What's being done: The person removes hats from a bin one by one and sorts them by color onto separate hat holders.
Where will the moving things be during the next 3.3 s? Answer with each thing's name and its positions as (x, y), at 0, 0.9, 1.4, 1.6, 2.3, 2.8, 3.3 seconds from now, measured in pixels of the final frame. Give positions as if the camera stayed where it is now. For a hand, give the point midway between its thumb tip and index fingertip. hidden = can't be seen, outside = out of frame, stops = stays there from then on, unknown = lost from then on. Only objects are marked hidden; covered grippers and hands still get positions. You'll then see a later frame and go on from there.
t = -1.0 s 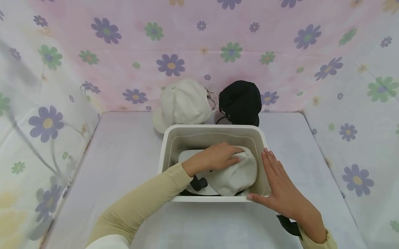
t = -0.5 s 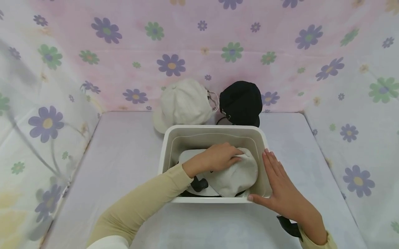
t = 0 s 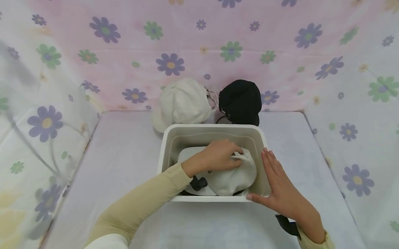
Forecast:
white baseball cap: (229, 172) (229, 173) (228, 171) (228, 171) (229, 167) (226, 155) (212, 110)
left hand: (239, 160) (236, 158) (235, 155) (234, 153) (236, 147) (230, 128) (201, 81)

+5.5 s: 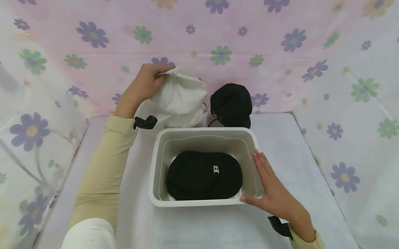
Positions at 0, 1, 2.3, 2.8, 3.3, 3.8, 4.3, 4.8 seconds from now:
white baseball cap: (176, 95) (180, 101) (172, 102) (172, 103) (170, 99) (171, 93) (172, 94) (173, 102)
left hand: (168, 73) (172, 83) (127, 112) (135, 112) (132, 108) (134, 103) (136, 105) (136, 111)
right hand: (243, 174) (243, 174) (187, 89) (187, 88) (197, 91) (196, 77) (191, 80) (186, 93)

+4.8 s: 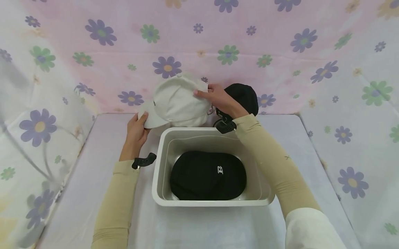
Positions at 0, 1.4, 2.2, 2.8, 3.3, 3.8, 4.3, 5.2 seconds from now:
left hand: (142, 110) (150, 120) (146, 113) (145, 112) (146, 110) (147, 112) (148, 114) (150, 119)
right hand: (192, 93) (191, 102) (193, 106) (193, 107) (193, 107) (191, 111) stops

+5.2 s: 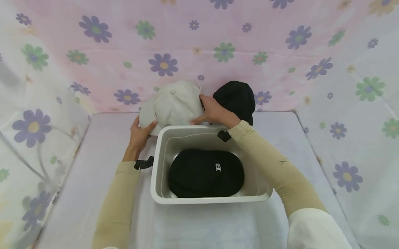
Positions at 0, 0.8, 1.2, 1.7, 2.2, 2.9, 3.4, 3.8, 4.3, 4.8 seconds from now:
left hand: (146, 118) (148, 119) (140, 124) (143, 130) (156, 146) (168, 151) stops
right hand: (189, 110) (191, 109) (194, 106) (221, 122) (219, 150) (193, 162) (184, 171) (181, 175) (181, 176) (187, 171)

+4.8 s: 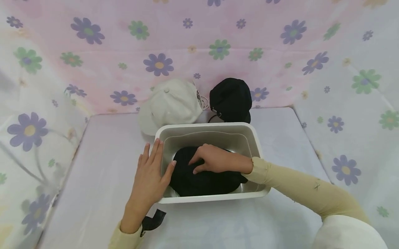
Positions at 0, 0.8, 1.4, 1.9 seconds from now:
black cap with white emblem: (204, 175) (209, 170) (214, 162) (229, 135)
right hand: (186, 170) (204, 162) (219, 144) (245, 113)

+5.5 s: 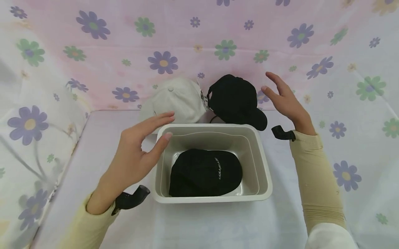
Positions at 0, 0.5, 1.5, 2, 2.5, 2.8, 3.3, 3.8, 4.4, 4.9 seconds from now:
black cap with white emblem: (236, 101) (236, 101) (236, 101) (239, 101) (239, 101) (240, 99) (239, 98) (239, 102) (242, 103) (244, 103)
left hand: (169, 126) (196, 66) (211, 83) (211, 83) (212, 87) (215, 84) (213, 83) (214, 88) (216, 92) (220, 93)
right hand: (259, 80) (266, 99) (260, 116) (261, 113) (260, 112) (261, 110) (261, 103) (259, 108) (263, 108) (266, 108)

